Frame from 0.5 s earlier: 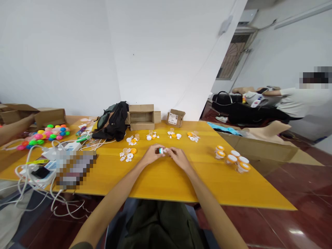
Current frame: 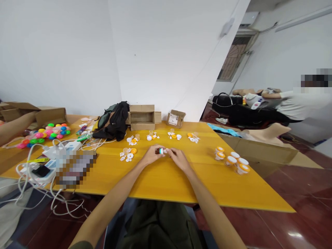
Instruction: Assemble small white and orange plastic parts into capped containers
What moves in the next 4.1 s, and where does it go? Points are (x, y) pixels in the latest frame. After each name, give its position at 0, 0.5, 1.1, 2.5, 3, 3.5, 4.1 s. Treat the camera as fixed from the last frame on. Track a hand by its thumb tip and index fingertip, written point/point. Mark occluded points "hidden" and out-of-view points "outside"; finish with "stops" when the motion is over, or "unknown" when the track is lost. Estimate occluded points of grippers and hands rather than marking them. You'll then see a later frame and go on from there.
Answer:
teal-capped container: (162, 151) (162, 151) (163, 151) (165, 150) (165, 152) (182, 154) (223, 164)
left hand: (166, 156)/(166, 150) (166, 156)/(166, 150) (167, 156)/(166, 150) (167, 155)/(167, 149) (167, 157)/(167, 149) (165, 159)/(170, 157) (162, 172)/(168, 170)
right hand: (165, 149)/(167, 155) (165, 150)/(166, 153) (165, 149)/(166, 154) (165, 147)/(167, 155) (165, 155)/(164, 155) (181, 158)/(181, 155) (217, 164)/(221, 161)

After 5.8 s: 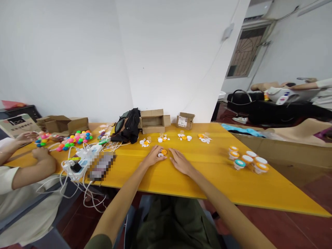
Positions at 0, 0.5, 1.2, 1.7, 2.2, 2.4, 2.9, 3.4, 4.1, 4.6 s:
orange plastic cap: (164, 151) (172, 152) hidden hidden hidden hidden hidden hidden (176, 149) (176, 149)
white plastic disc: (160, 156) (167, 156) (168, 157) (169, 155) (169, 156) (170, 156) (170, 156) (171, 158) (179, 160) (173, 159)
bunch of small white plastic parts: (159, 154) (167, 153) (166, 152) (165, 152) (164, 152) (165, 153) stops
left hand: (166, 158)/(165, 152) (172, 159)/(171, 151) (166, 150)/(165, 148) (164, 154)/(165, 147) (160, 156)/(162, 147) (158, 155)/(161, 151) (161, 154)/(163, 156) (163, 154)/(165, 156) (168, 154)/(170, 155) (165, 153)/(167, 154)
right hand: (170, 158)/(166, 150) (173, 156)/(169, 155) (172, 155)/(170, 153) (170, 156)/(168, 156) (168, 155)/(165, 152) (169, 155)/(164, 153) (169, 157)/(166, 155) (171, 159)/(170, 158) (179, 162)/(178, 160) (170, 160)/(171, 158)

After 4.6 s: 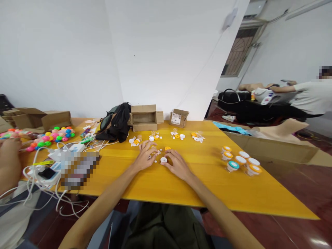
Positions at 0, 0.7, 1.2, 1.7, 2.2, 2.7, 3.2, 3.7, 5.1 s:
left hand: (156, 154)/(159, 155) (147, 154)/(154, 150) (147, 157)/(153, 148) (147, 154)/(151, 153) (147, 155)/(149, 155) (147, 154)/(151, 153) (153, 158)/(158, 154) (155, 159)/(160, 157) (161, 170)/(170, 166)
right hand: (162, 162)/(162, 160) (164, 162)/(164, 159) (164, 162)/(164, 160) (163, 162)/(160, 159) (165, 152)/(161, 153) (169, 150)/(166, 150) (170, 151)/(167, 152) (172, 149)/(169, 151) (171, 147)/(168, 148)

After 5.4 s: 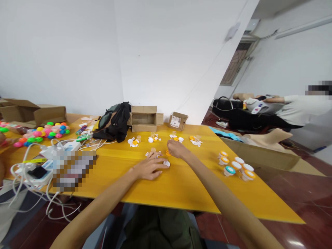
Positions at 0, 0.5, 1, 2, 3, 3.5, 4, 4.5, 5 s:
left hand: (159, 173)/(169, 169) (160, 173)/(170, 168) (160, 173)/(169, 169) (159, 172)/(169, 168) (147, 156)/(154, 153) (155, 155)/(159, 154) (160, 152)/(160, 154) (161, 154)/(162, 157) (163, 159)/(164, 163)
right hand: (171, 150)/(168, 151) (171, 150)/(168, 150) (171, 151)/(169, 153) (178, 162)/(175, 164) (160, 163)/(158, 165) (163, 174)/(159, 177) (169, 176)/(166, 180) (173, 177)/(174, 181) (171, 162)/(171, 164)

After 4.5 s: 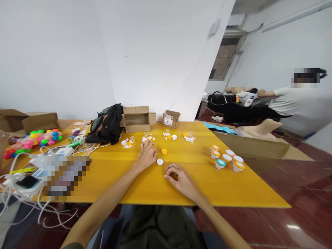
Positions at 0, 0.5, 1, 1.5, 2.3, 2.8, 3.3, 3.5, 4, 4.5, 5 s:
left hand: (154, 153)/(156, 156) (157, 158)/(158, 162) (158, 159)/(159, 163) (158, 160)/(159, 164) (159, 162)/(161, 165) (158, 161)/(161, 165) (158, 161)/(162, 161) stops
right hand: (166, 175)/(167, 179) (165, 160)/(165, 163) (163, 161)/(163, 163) (163, 160)/(163, 163) (164, 161)/(163, 162) (163, 160)/(161, 162) (164, 160)/(161, 162) (166, 158)/(163, 161) (166, 163)/(160, 165) (171, 162)/(167, 164) (168, 161)/(163, 163)

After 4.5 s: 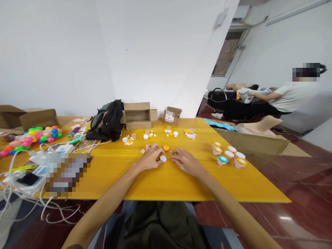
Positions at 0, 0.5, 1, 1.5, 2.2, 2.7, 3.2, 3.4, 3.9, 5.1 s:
left hand: (161, 161)/(164, 158) (161, 160)/(164, 157) (162, 160)/(164, 156) (162, 160)/(163, 156) (161, 160)/(163, 156) (162, 159)/(163, 156) (162, 159)/(163, 156) (162, 159)/(163, 156) (162, 159)/(163, 156) (147, 146)/(149, 142)
right hand: (172, 158)/(169, 161) (170, 158)/(165, 160) (165, 157)/(162, 160) (166, 159)/(161, 160) (164, 157)/(163, 160) (164, 156)/(162, 159) (164, 156)/(162, 159) (164, 157)/(162, 160) (164, 156)/(162, 159) (169, 152)/(168, 154)

